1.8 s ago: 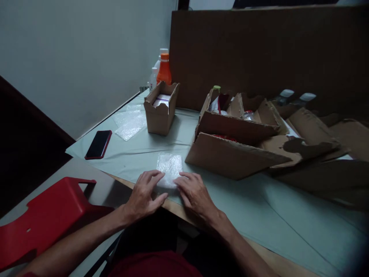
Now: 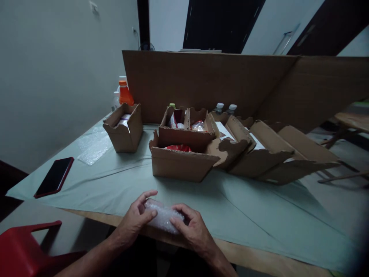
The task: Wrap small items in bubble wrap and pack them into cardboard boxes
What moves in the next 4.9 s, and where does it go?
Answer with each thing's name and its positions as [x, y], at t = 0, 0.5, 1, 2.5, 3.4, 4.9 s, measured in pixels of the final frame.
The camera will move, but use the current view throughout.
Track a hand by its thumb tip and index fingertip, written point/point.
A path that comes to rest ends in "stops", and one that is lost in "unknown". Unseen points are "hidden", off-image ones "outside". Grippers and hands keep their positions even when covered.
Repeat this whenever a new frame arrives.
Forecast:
clear bubble wrap sheet: [164, 216] [209, 197] [222, 149] [218, 173] [165, 164] [152, 120]
cardboard box of red snack packets: [183, 157] [183, 157] [185, 158] [206, 178] [144, 175] [149, 132]
left hand: [158, 211]/[158, 195] [160, 170]/[154, 149] [158, 167]/[161, 161] [179, 195]/[167, 165] [130, 196]/[112, 177] [159, 155]/[145, 141]
right hand: [171, 217]/[169, 213] [224, 200]/[220, 190] [220, 141]/[222, 137] [222, 195]/[222, 200] [172, 180]/[170, 177] [161, 165]/[157, 165]

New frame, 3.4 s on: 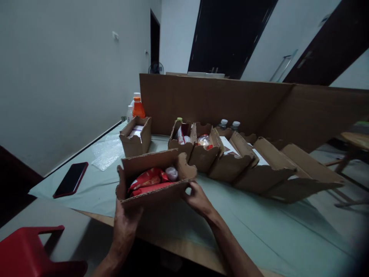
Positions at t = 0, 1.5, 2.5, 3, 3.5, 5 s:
clear bubble wrap sheet: [172, 174] [160, 131] stops
cardboard box of red snack packets: [155, 183] [159, 144] [156, 137] stops
cardboard box of white and purple packs: [136, 137] [136, 137] [136, 137] [134, 136] [149, 176] [191, 167]
left hand: [141, 202]/[125, 183] [166, 165]/[154, 151] [130, 165]/[130, 159] [115, 159]/[112, 157] [112, 157]/[116, 157] unknown
right hand: [179, 189]/[177, 187] [168, 174]/[164, 174] [157, 163]/[156, 159] [131, 140]/[128, 142] [177, 169]/[178, 173] [199, 192]/[199, 187]

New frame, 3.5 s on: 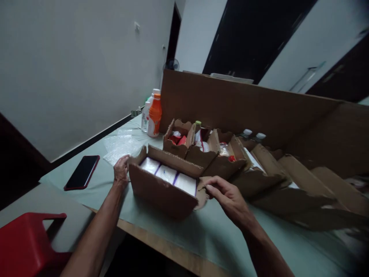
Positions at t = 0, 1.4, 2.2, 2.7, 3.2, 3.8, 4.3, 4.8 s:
cardboard box of white and purple packs: [165, 183] [207, 177] [202, 176] [203, 181] stops
clear bubble wrap sheet: [119, 154] [119, 154] [128, 173] [166, 260] [193, 230] [189, 226] [189, 226] [197, 244]
right hand: [207, 184]/[204, 188] [216, 207]/[214, 201] [228, 207]/[224, 201] [185, 263]/[179, 233] [234, 238]/[230, 223] [208, 239]/[203, 226] [212, 231]/[211, 226] [229, 256]/[220, 237]

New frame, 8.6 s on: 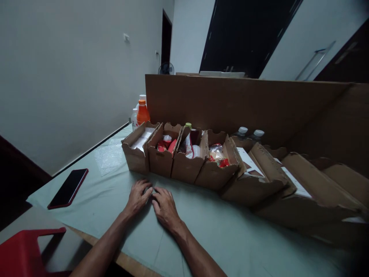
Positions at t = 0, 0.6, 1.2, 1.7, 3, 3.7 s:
cardboard box of red and pink packets: [349, 196] [349, 196] [349, 196] [349, 196] [349, 196] [359, 228]
left hand: [150, 188]/[152, 186] [150, 186]/[146, 168] [149, 188]/[149, 184] [152, 214]/[153, 200] [195, 229]/[194, 210] [229, 257]/[230, 235]
right hand: [154, 202]/[149, 199] [153, 201]/[148, 197] [143, 212]/[146, 204] [161, 244]/[166, 228] outside outside

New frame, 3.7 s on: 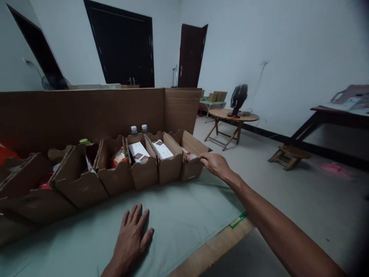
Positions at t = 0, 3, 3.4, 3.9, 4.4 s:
cardboard box of red and pink packets: [191, 155] [134, 191] [130, 190] [71, 215] [124, 195]
folded bubble wrap piece: hidden [134, 194] [124, 215] [101, 263] [75, 231]
left hand: [149, 228]/[148, 210] [102, 233]/[100, 209] [102, 233]/[95, 205] outside/[4, 275] [61, 236]/[73, 227]
right hand: [203, 160]/[198, 160] [152, 165]/[151, 160] [105, 206]/[105, 211] [84, 246]/[86, 257] [151, 197]/[151, 187]

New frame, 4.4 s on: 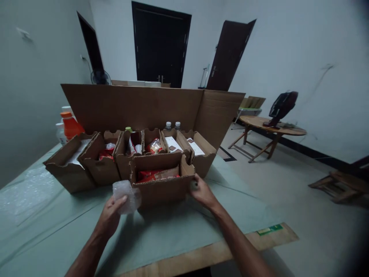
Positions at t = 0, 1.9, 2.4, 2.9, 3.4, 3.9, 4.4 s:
cardboard box of red and pink packets: [161, 180] [188, 177] stops
folded bubble wrap piece: [126, 197] [151, 198] [150, 198] [150, 195] [153, 192] [151, 195] [151, 195]
left hand: [125, 195]/[127, 193] [146, 190]/[148, 190] [146, 191]/[148, 190] [144, 189]/[146, 189] [138, 188]/[147, 189] [140, 188]/[144, 186] [139, 187]/[144, 185]

